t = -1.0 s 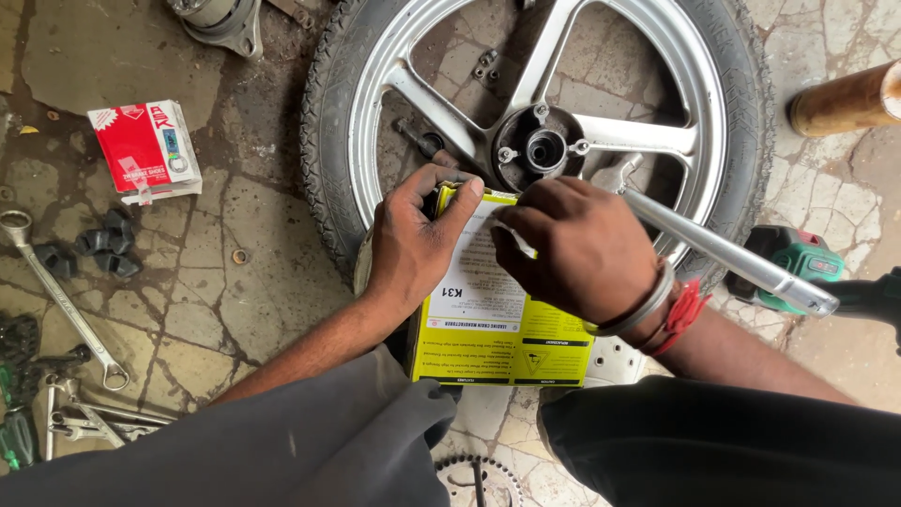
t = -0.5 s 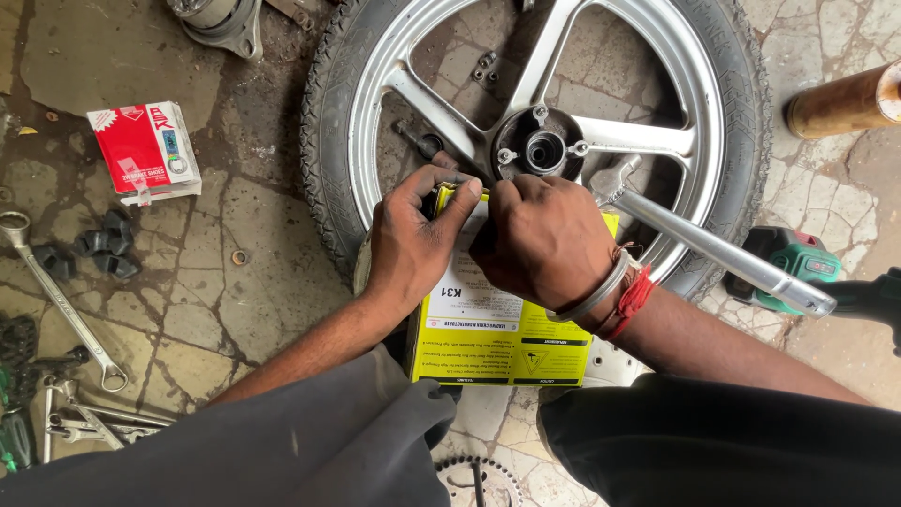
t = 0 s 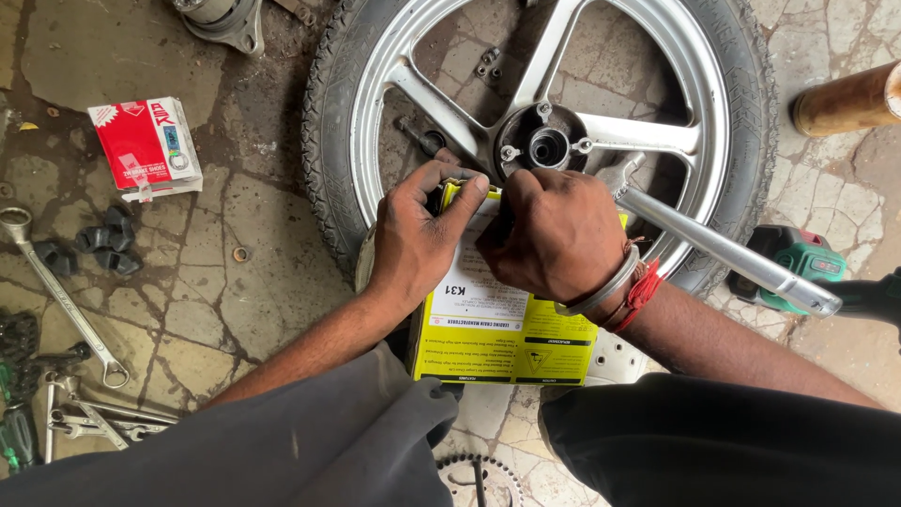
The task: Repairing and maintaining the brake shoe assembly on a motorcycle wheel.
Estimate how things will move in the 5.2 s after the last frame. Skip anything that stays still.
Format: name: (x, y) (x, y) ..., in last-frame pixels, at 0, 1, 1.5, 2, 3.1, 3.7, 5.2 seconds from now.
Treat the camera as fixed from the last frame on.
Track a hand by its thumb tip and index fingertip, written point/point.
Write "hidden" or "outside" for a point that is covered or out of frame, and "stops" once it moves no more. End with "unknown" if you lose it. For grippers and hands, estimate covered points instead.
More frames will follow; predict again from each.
yellow cardboard box with white label: (515, 292) (531, 299) (532, 303) (535, 310) (561, 327) (554, 333) (542, 303)
left hand: (482, 187)/(477, 193) (508, 205)/(493, 204) (518, 221)/(495, 224) (521, 222)/(488, 237) (569, 234)/(507, 269) (549, 220)/(510, 249) (527, 261)/(512, 228)
right hand: (492, 241)/(519, 211) (563, 223)/(543, 198) (558, 227)/(546, 216) (576, 239)/(561, 224) (597, 274)/(576, 248) (591, 314)/(571, 267) (581, 230)/(571, 252)

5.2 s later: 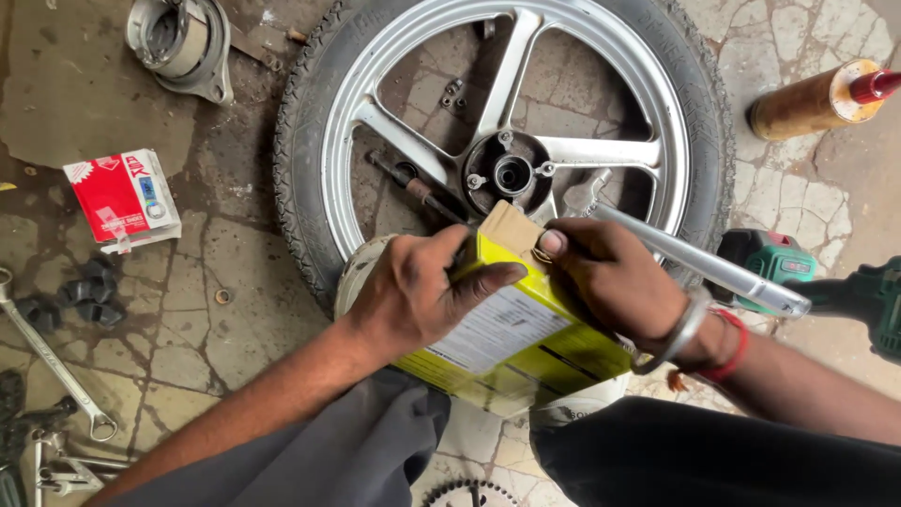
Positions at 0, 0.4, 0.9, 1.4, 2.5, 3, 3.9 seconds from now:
yellow cardboard box with white label: (517, 318) (506, 305) (516, 298) (523, 298) (473, 307) (464, 314) (474, 343)
left hand: (496, 279)/(479, 250) (497, 280)/(457, 272) (493, 284)/(508, 246) (501, 276)/(468, 257) (390, 216)/(410, 234) (409, 220)/(417, 215) (509, 242)/(460, 259)
right hand: (546, 244)/(543, 266) (555, 264)/(562, 249) (579, 264)/(582, 266) (582, 266)/(581, 270) (586, 345)/(547, 267) (571, 407)/(562, 321) (612, 378)/(551, 314)

